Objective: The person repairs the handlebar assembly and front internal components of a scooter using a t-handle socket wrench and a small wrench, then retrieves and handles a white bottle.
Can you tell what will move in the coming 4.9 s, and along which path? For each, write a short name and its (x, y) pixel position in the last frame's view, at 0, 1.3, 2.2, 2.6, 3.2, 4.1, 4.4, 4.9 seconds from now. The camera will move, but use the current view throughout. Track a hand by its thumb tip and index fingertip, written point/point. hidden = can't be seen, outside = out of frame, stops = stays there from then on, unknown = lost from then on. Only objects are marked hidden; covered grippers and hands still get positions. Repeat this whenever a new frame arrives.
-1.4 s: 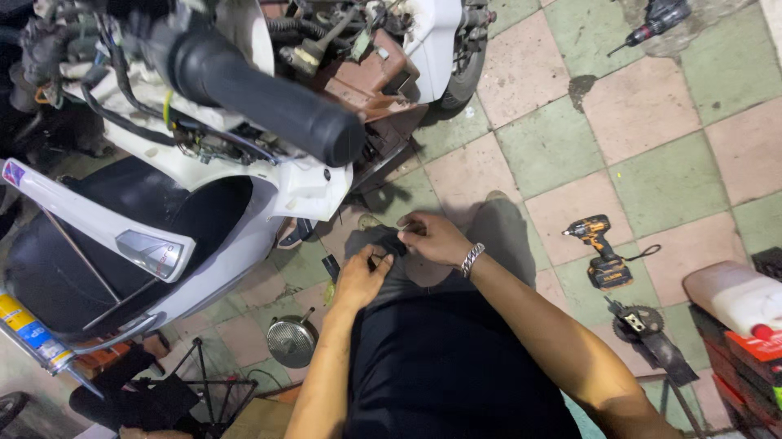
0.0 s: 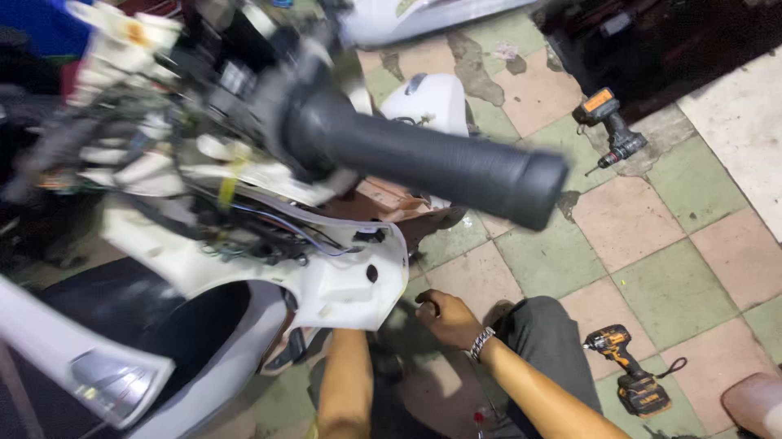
silver combination wrench: hidden (285, 118) (115, 154) (93, 258) (36, 285) (80, 279) (66, 251) (78, 266)
scooter handlebar assembly: (208, 104) (37, 244) outside (27, 218) (15, 240) (20, 228) (7, 220) (26, 226)
left hand: (371, 296)/(365, 291) outside outside (112, 425)/(53, 426) (110, 414)/(43, 423) (122, 405)/(56, 410) (123, 400)/(60, 406) (129, 400)/(67, 406)
right hand: (419, 312)/(420, 300) (305, 144)/(314, 162) (110, 164)/(95, 151) (89, 262)/(67, 271) (48, 295)/(8, 307) (71, 290)/(66, 284) (35, 261)/(80, 227) (72, 269)/(70, 269)

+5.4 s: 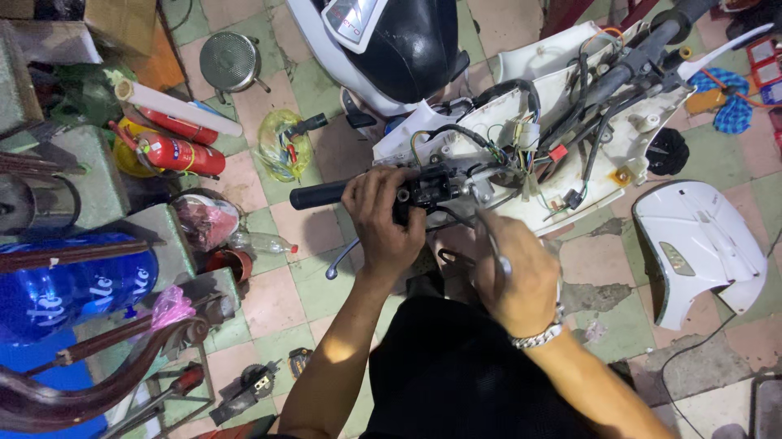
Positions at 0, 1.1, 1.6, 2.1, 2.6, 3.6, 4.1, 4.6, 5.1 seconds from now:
silver combination wrench: (487, 229) (509, 204) (501, 245) (492, 245) (508, 259) (530, 242) (512, 240) (532, 248) (593, 220)
scooter handlebar assembly: (538, 144) (531, 156) (528, 150) (531, 147) (541, 153) (555, 145) (556, 144) (564, 144) (602, 137)
left hand: (413, 208)/(409, 174) (410, 208)/(402, 175) (407, 204)/(400, 171) (408, 204)/(401, 169) (432, 199)/(422, 161) (489, 170)/(480, 146) (493, 171)/(482, 150) (495, 174)/(482, 152) (506, 177)/(498, 143)
right hand: (491, 234)/(486, 211) (495, 201)/(497, 200) (498, 248)/(505, 232) (489, 249)/(494, 239) (506, 262)/(508, 250) (530, 246)/(536, 233) (508, 252)/(513, 239) (533, 259)/(541, 247) (582, 219)/(562, 222)

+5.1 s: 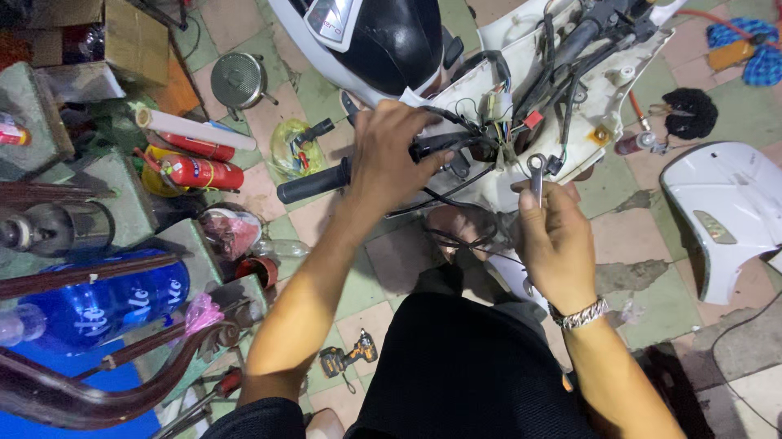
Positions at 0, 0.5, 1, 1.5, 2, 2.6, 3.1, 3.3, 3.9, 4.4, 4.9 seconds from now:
silver combination wrench: (538, 195) (523, 198) (495, 208) (484, 207) (478, 214) (474, 209) (419, 227) (358, 235) (381, 203) (399, 210) (373, 172)
scooter handlebar assembly: (511, 116) (488, 106) stops
left hand: (450, 163)/(438, 132) (463, 236)/(463, 217) (390, 214)/(397, 221) (390, 209)/(385, 205) (387, 202)/(378, 199) (410, 211)/(402, 210) (425, 261)/(427, 261) (399, 255)/(396, 254) (383, 195)/(380, 186) (402, 204)/(398, 191) (383, 167)/(382, 159)
right hand: (524, 196)/(510, 200) (519, 208)/(507, 194) (500, 226)/(481, 202) (487, 225)/(467, 205) (480, 231)/(466, 215) (479, 225)/(462, 218) (455, 183)/(450, 164) (457, 149)/(454, 122) (417, 142)/(419, 132) stops

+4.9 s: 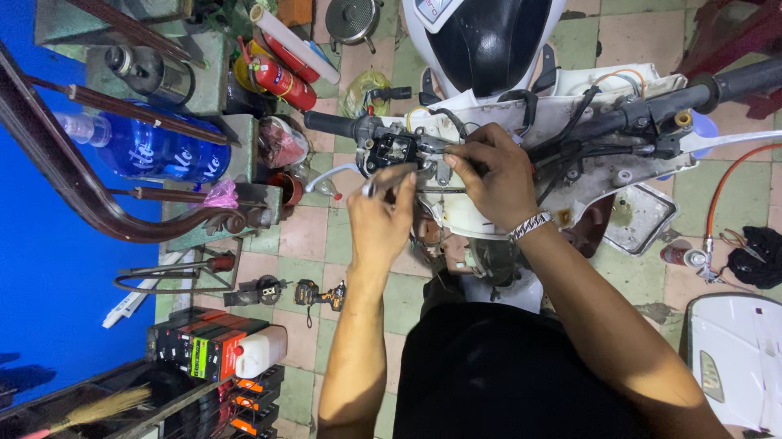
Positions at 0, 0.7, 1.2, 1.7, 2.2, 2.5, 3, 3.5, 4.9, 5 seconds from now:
silver combination wrench: (397, 178) (385, 199) (412, 212) (413, 215) (418, 218) (422, 218) (407, 192) (400, 194) (481, 197) (481, 198)
left hand: (407, 176)/(409, 168) (400, 195)/(405, 185) (415, 217)/(409, 209) (415, 223)/(410, 219) (424, 223)/(419, 219) (426, 220)/(421, 217) (411, 194)/(400, 193) (405, 200)/(402, 193) (444, 255)/(448, 244) (444, 254)/(448, 244)
right hand: (448, 160)/(449, 149) (452, 153)/(455, 143) (450, 153)/(455, 144) (451, 157)/(455, 147) (444, 158)/(450, 148) (445, 157)/(450, 146) (447, 153)/(450, 143) (446, 155)/(449, 145) (477, 198)/(479, 222) (479, 197)/(482, 222)

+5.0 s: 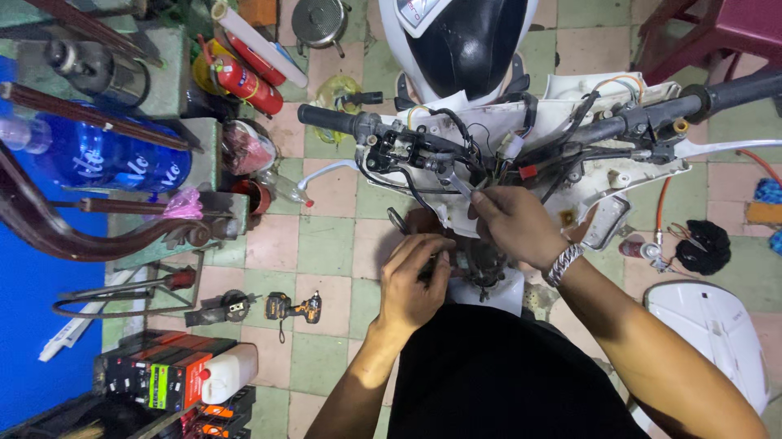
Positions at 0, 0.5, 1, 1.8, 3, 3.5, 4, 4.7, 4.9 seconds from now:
silver combination wrench: (477, 198) (481, 194) (481, 197) (494, 188) (484, 186) (480, 188) (483, 194) (490, 207) (516, 196)
left hand: (443, 253)/(448, 242) (444, 256)/(449, 245) (446, 254)/(449, 244) (453, 253)/(455, 244) (457, 249)/(459, 239) (459, 253)/(463, 244) (464, 207)/(471, 185) (465, 196)/(467, 182) (430, 221)/(425, 206)
right hand: (475, 196)/(476, 221) (477, 191)/(485, 218) (469, 206)/(486, 208) (474, 185)/(500, 190) (496, 208)/(483, 174) (471, 193)/(482, 195) (496, 192)/(504, 186) (519, 217)/(522, 252) (547, 221)/(540, 249)

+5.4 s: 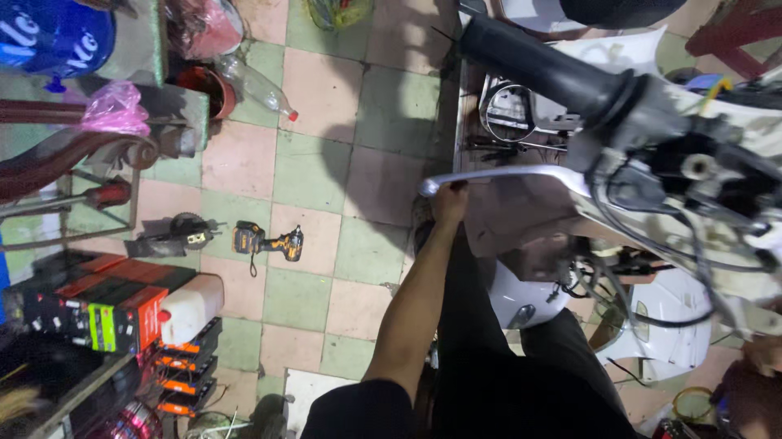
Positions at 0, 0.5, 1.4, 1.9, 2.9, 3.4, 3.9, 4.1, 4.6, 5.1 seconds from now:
silver combination wrench: (764, 238) (764, 238) (764, 238) (617, 125) (608, 125) (598, 119) (605, 122) (606, 119) (598, 121) (596, 118)
black-handled screwdriver: hidden hidden (621, 249) (728, 229) (741, 149) (736, 133) (748, 195) (738, 195) (717, 205) outside
left hand: (471, 177)/(464, 176) (451, 158)/(439, 149) (627, 253)/(581, 254) (739, 227)/(706, 213) (713, 164)/(692, 168) (696, 164)/(691, 177) (691, 149)/(696, 158) (684, 143)/(691, 153) (652, 139)/(670, 145) (633, 129)/(658, 133)

